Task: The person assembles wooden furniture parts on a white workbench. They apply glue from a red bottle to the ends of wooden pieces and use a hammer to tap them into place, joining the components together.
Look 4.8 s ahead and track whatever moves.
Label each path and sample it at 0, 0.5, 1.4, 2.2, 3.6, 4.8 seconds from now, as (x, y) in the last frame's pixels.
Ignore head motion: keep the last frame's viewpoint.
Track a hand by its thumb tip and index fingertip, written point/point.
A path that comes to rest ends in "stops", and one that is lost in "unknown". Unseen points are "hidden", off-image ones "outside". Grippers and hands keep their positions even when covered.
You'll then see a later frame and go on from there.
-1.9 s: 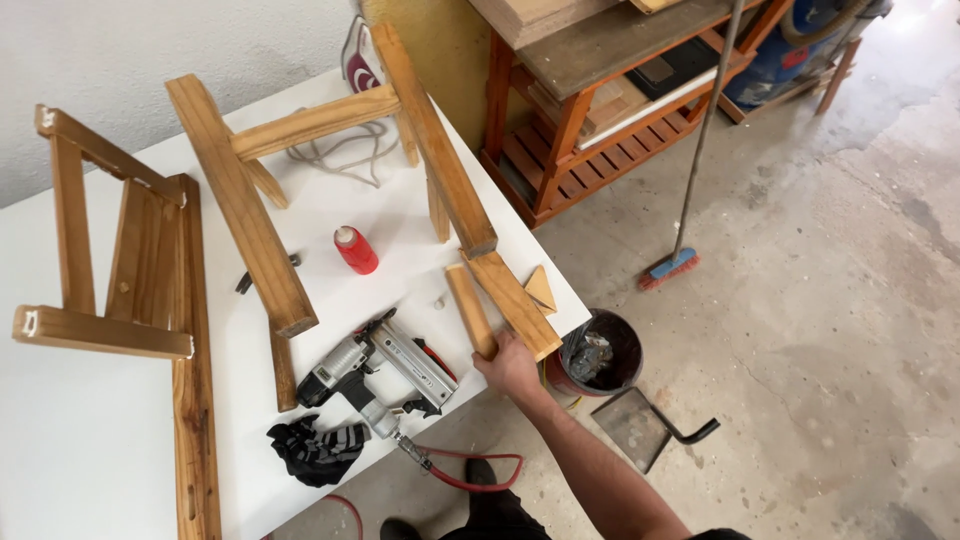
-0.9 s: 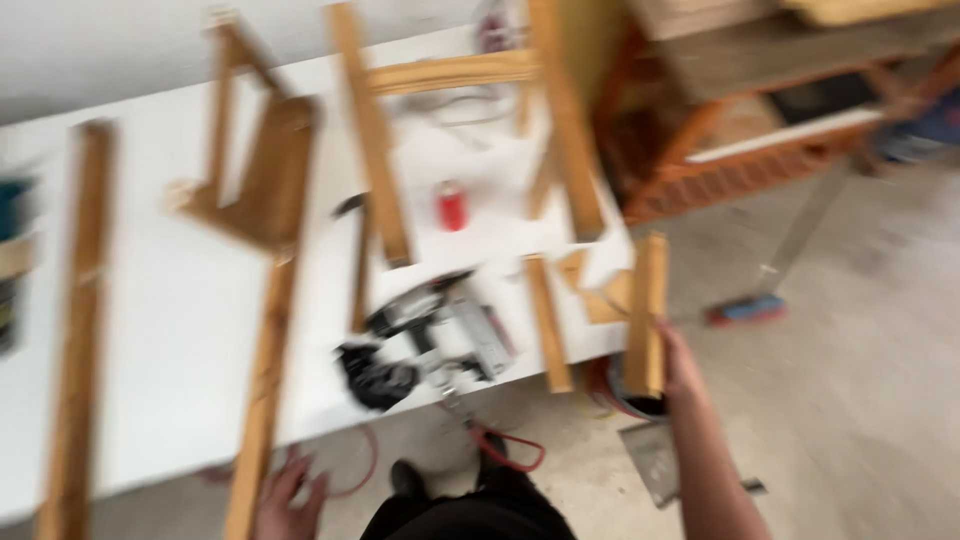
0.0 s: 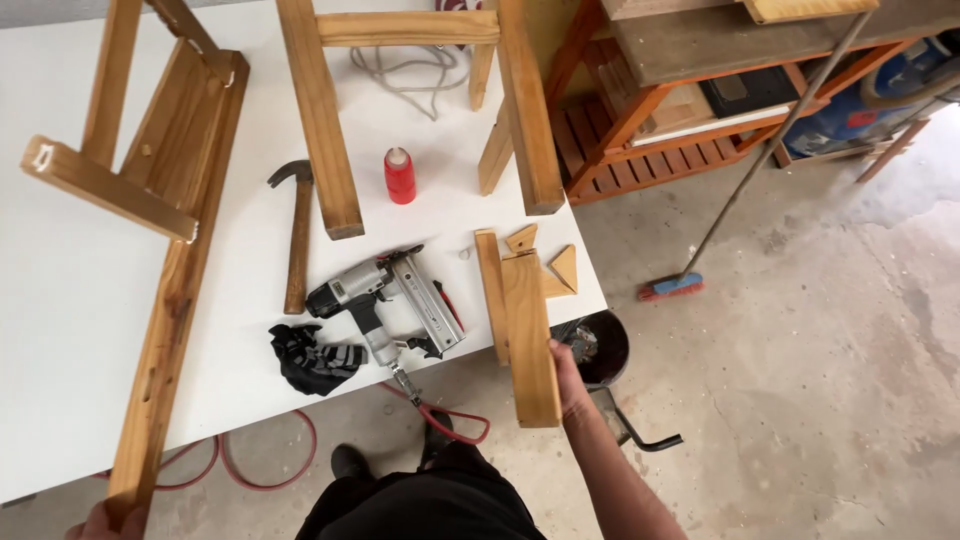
wide wooden rail with chipped end: (530, 339) (533, 354) (247, 389) (190, 395) (196, 389) outside
long chair leg with attached backrest slats: (192, 240) (178, 248) (149, 265) (149, 265) (195, 243) (168, 254)
right hand: (548, 341)/(514, 346) (535, 370)/(531, 355) (326, 416)/(320, 395) (219, 461)/(229, 397) (136, 482)/(174, 412) (208, 444)/(231, 440)

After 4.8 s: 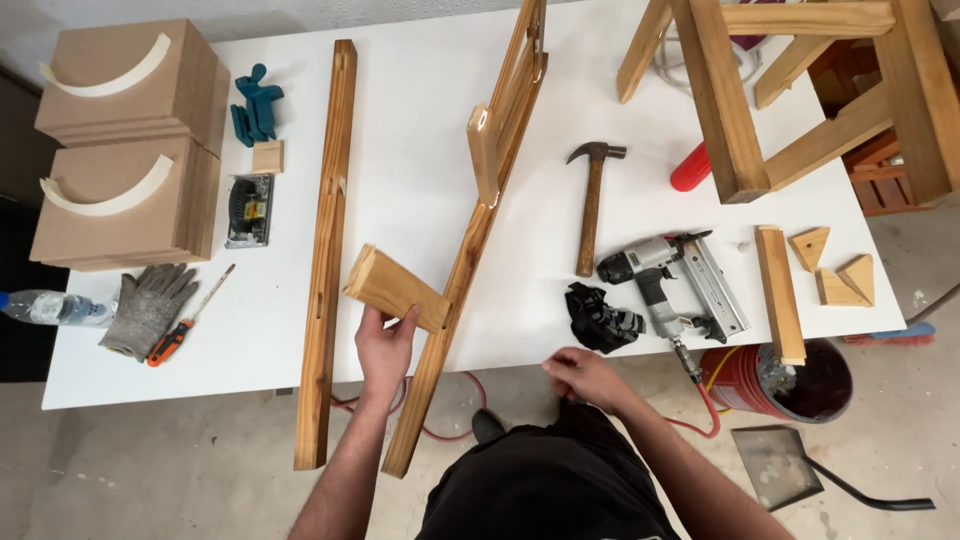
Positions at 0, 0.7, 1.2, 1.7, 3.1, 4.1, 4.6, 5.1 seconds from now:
narrow wooden slat: (780, 295) (780, 295) (780, 295) (780, 295) (780, 279) (545, 363) (446, 330) (399, 328)
wide wooden rail with chipped end: (399, 291) (401, 296) (399, 296) (608, 332) (829, 281) stops
left hand: (414, 311)/(394, 293) (418, 312)/(394, 298) (413, 312)/(390, 299) (613, 337)/(623, 330) (558, 354)/(559, 342) (551, 371)/(576, 329) (463, 343)/(465, 324) (422, 332)/(423, 325)
right hand: (544, 365)/(548, 369) (597, 361)/(595, 368) (609, 355)/(605, 361) (684, 334)/(654, 335) (777, 305)/(797, 302) (571, 380)/(583, 373) (580, 388)/(587, 406) (582, 422)/(584, 435)

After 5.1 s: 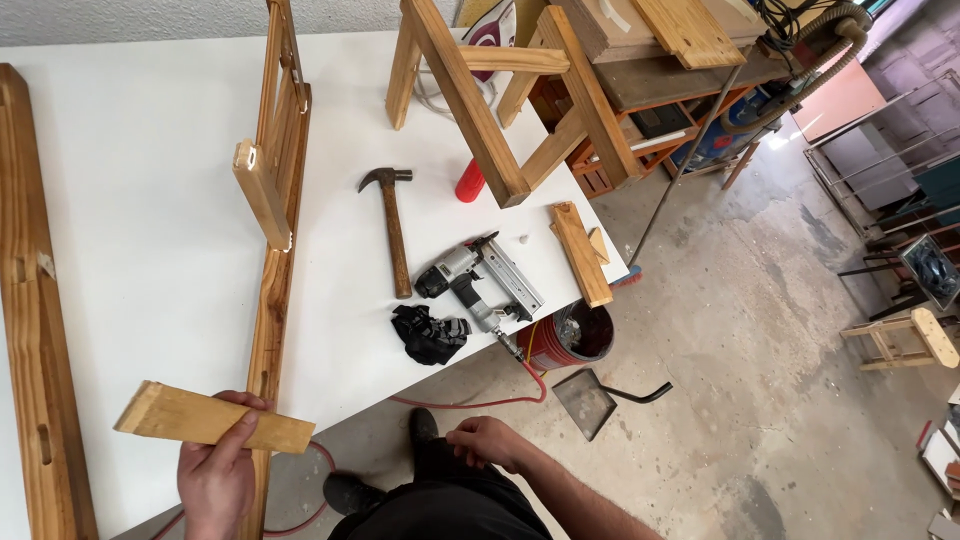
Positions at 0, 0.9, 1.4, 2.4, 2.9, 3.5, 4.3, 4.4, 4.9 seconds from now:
narrow wooden slat: (214, 420) (165, 409) (204, 393) (235, 375) (243, 370) (241, 369) (280, 369) (293, 360) (341, 329)
left hand: (248, 413)/(248, 405) (203, 386)/(198, 381) (224, 366)/(203, 374) (255, 353)/(240, 353) (258, 369)/(188, 358) (256, 380)/(238, 381) (279, 399)/(276, 380) (288, 392)/(301, 374) (337, 369)/(347, 354)
right hand: (447, 437)/(453, 449) (431, 378)/(445, 384) (416, 404)/(418, 403) (415, 405)/(420, 405) (420, 405)/(427, 405) (415, 405)/(427, 406) (402, 396)/(409, 401) (388, 382)/(395, 391) (337, 347)/(322, 348)

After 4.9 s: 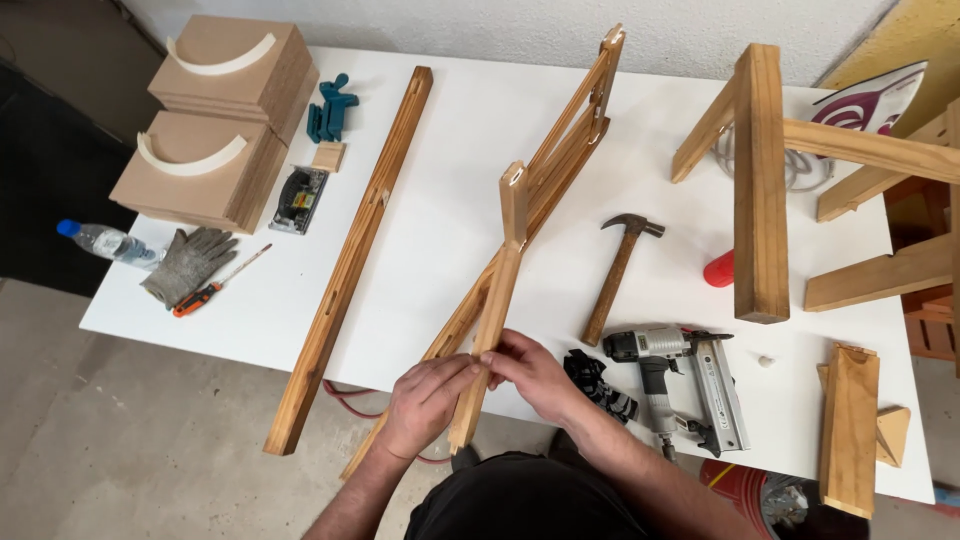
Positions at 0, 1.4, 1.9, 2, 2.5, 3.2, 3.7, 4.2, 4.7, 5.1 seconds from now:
narrow wooden slat: (486, 345) (779, 426) (766, 417) (772, 409) (774, 418) stops
long chair leg with attached backrest slats: (511, 245) hidden (502, 228) (500, 223) (513, 212) (502, 211) stops
long wooden chair leg with mortises: (357, 247) (357, 247) (357, 247) (357, 247) (339, 250) (326, 255) (333, 246) (338, 245) (331, 249) (331, 250)
right hand: (481, 357)/(473, 349) (768, 426)/(783, 434) (761, 412)/(793, 418) (725, 410)/(752, 395) (473, 451)/(488, 434) (439, 439)/(473, 408) stops

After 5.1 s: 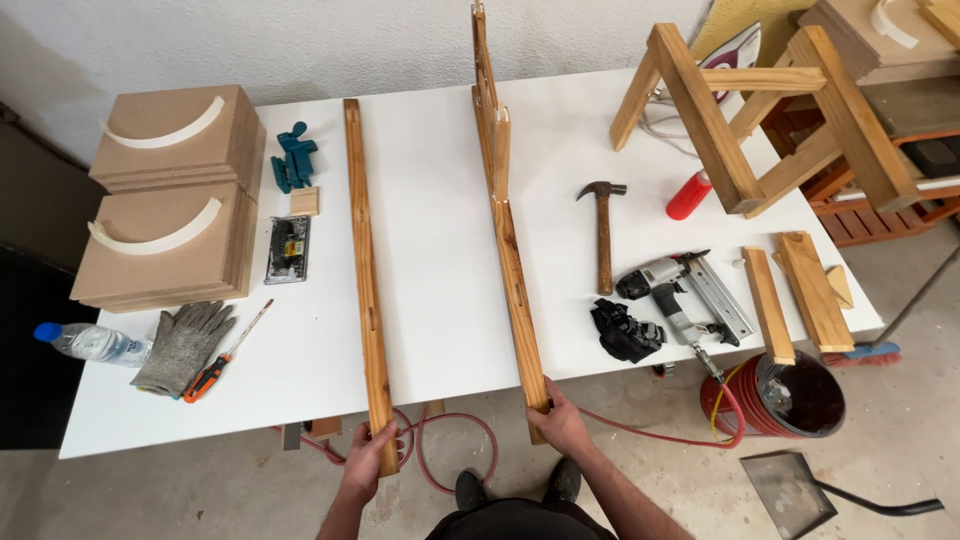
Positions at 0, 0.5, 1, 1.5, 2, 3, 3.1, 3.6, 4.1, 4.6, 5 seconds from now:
wide wooden rail with chipped end: (814, 291) (814, 291) (814, 291) (814, 291) (814, 291) (814, 291) (814, 291) (814, 291) (813, 282) (825, 273) (814, 289)
left hand: (393, 423)/(387, 424) (400, 423)/(376, 432) (407, 427)/(384, 425) (403, 431)/(383, 424) (406, 426)/(382, 422) (452, 409)/(433, 393) (466, 411)/(451, 396) (510, 399)/(501, 385) (572, 391)/(561, 384) (625, 375)/(619, 367) (627, 374)/(615, 367)
right hand: (530, 410)/(545, 376) (531, 410)/(544, 379) (530, 410)/(548, 378) (530, 411)/(547, 377) (530, 410)/(546, 376) (641, 527)/outside outside (699, 508)/(701, 531) (806, 309)/(844, 300) (831, 291)/(843, 291) (828, 287)/(819, 290)

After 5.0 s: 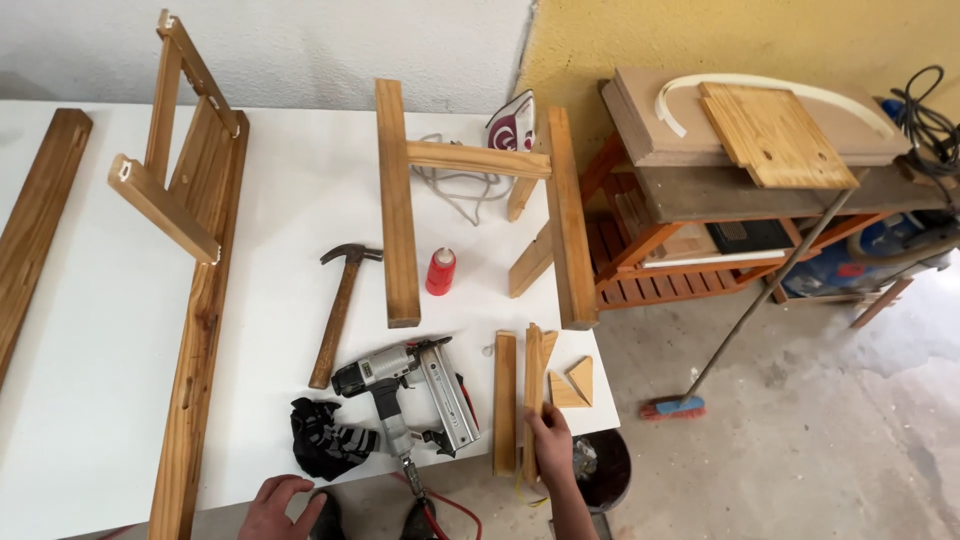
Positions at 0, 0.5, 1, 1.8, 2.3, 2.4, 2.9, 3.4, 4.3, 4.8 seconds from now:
narrow wooden slat: (506, 402) (506, 402) (506, 402) (506, 402) (506, 402) (506, 402) (506, 402) (506, 402) (490, 438) outside
wide wooden rail with chipped end: (533, 402) (486, 429) (368, 421) (398, 253) (386, 243) stops
left hand: (320, 497)/(312, 485) (302, 451)/(304, 441) (316, 425)/(331, 392) (380, 285)/(384, 247) (380, 270)/(379, 222) (382, 271)/(376, 219) (385, 273)/(374, 218) (386, 286)/(359, 232) outside outside
right hand: (529, 410)/(534, 405) (498, 436)/(459, 419) (368, 408)/(353, 430) (405, 467)/(383, 486) (419, 505)/(399, 517) (423, 506)/(403, 517) (467, 521)/(450, 536) (513, 502)/(510, 518) (490, 478)/(483, 466) outside

